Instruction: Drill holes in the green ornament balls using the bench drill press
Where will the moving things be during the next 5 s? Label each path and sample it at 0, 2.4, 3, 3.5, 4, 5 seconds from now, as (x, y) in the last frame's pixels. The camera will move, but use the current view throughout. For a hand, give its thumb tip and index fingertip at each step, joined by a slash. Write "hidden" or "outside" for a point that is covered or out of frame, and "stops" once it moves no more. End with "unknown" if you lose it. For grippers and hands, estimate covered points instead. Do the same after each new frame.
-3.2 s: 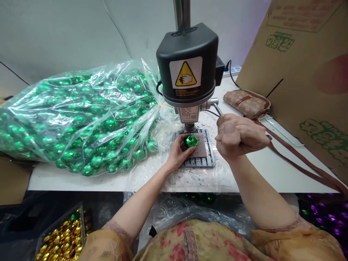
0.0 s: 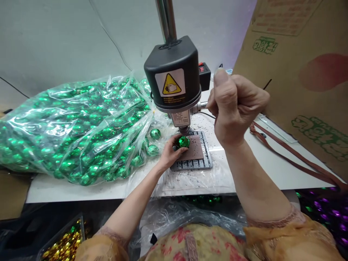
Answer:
drill press feed lever: (210, 104) (209, 113) (207, 108) (205, 108) (206, 106) (208, 107)
green ornament ball: (184, 143) (188, 144) (189, 152) hidden hidden hidden
green ornament ball: (155, 134) (155, 134) (155, 134) (155, 134) (154, 133) (186, 144)
left hand: (187, 147)/(182, 135) (193, 149)/(187, 138) (197, 158)/(187, 148) (177, 151)/(180, 146) (162, 135)/(161, 132) (189, 146)/(184, 136)
right hand: (217, 71)/(211, 110) (212, 114)/(220, 136) (215, 64)/(211, 103) (215, 60)/(206, 101) (217, 59)/(207, 100) (219, 66)/(209, 107)

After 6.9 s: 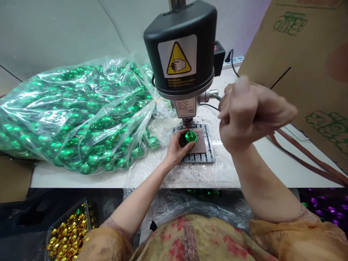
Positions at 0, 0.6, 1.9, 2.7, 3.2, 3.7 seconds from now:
drill press feed lever: (220, 99) (221, 92) (221, 88) (222, 88) (223, 88) (225, 88)
green ornament ball: hidden hidden hidden (162, 121) (177, 134) (185, 136)
left hand: (194, 141)/(188, 130) (210, 197)/(214, 186) (157, 144)/(162, 137) (166, 128)/(167, 120) (175, 131)/(173, 127) (186, 135)/(183, 128)
right hand: (237, 81)/(226, 120) (243, 23)/(224, 91) (246, 28)/(224, 92) (245, 37)/(225, 95) (246, 35)/(227, 95) (249, 34)/(229, 96)

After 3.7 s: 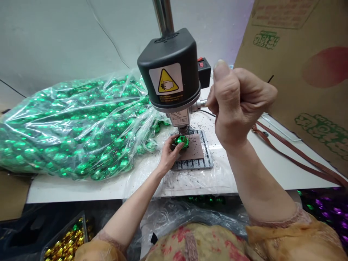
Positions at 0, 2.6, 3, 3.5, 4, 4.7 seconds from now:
green ornament ball: (182, 143) (187, 144) (209, 197) hidden hidden hidden
green ornament ball: hidden hidden hidden hidden (165, 124) (179, 142)
left hand: (183, 142)/(180, 135) (191, 146)/(186, 136) (216, 209)/(209, 185) (165, 132)/(169, 129) (171, 122)/(171, 121) (180, 144)/(177, 135)

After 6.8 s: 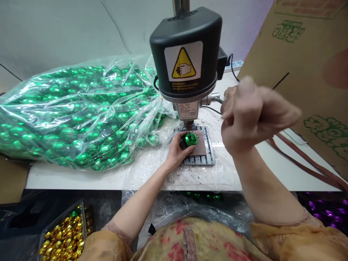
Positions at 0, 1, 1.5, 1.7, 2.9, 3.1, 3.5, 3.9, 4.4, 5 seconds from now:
drill press feed lever: (222, 102) (227, 91) (232, 91) (231, 91) (230, 95) (226, 99) (223, 102) (222, 105) (224, 104) (226, 96)
green ornament ball: hidden hidden (177, 137) (181, 139) (190, 139) (191, 139) (191, 140) (191, 140) (190, 139) hidden
left hand: (195, 144)/(188, 133) (170, 117)/(168, 113) (179, 141)/(175, 129) (184, 143)/(182, 131) (195, 144)/(187, 133) (195, 145)/(188, 133) (195, 145)/(188, 134) (195, 145)/(188, 134) (195, 144)/(188, 134) (209, 198)/(208, 183)
right hand: (236, 79)/(230, 120) (253, 21)/(229, 90) unknown

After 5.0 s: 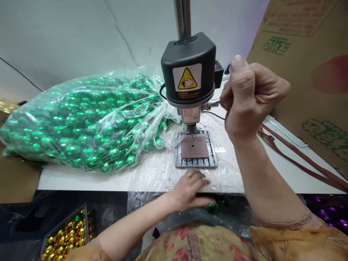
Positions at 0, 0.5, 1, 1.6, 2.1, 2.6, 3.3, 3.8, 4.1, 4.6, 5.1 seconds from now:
drill press feed lever: (221, 102) (221, 99) (223, 100) (223, 100) (223, 100) (222, 100) (219, 107) (219, 111) (219, 113) (221, 101) (222, 107)
green ornament ball: hidden hidden (174, 135) (187, 138) (191, 141) (193, 142) (194, 142) (194, 143) (194, 143) (196, 165) hidden
left hand: (212, 198)/(211, 184) (175, 125)/(171, 124) (170, 131)/(173, 126) (188, 140)/(184, 129) (193, 147)/(189, 134) (197, 148)/(191, 136) (197, 149)/(191, 136) (197, 149)/(191, 136) (197, 149)/(191, 136) (200, 174)/(196, 159) (194, 208)/(196, 195)
right hand: (235, 55)/(226, 100) (233, 62)/(225, 101) (237, 60)/(225, 103) (236, 63)/(226, 103) (235, 64)/(227, 103) (236, 61)/(225, 102) (234, 102)/(227, 128) unknown

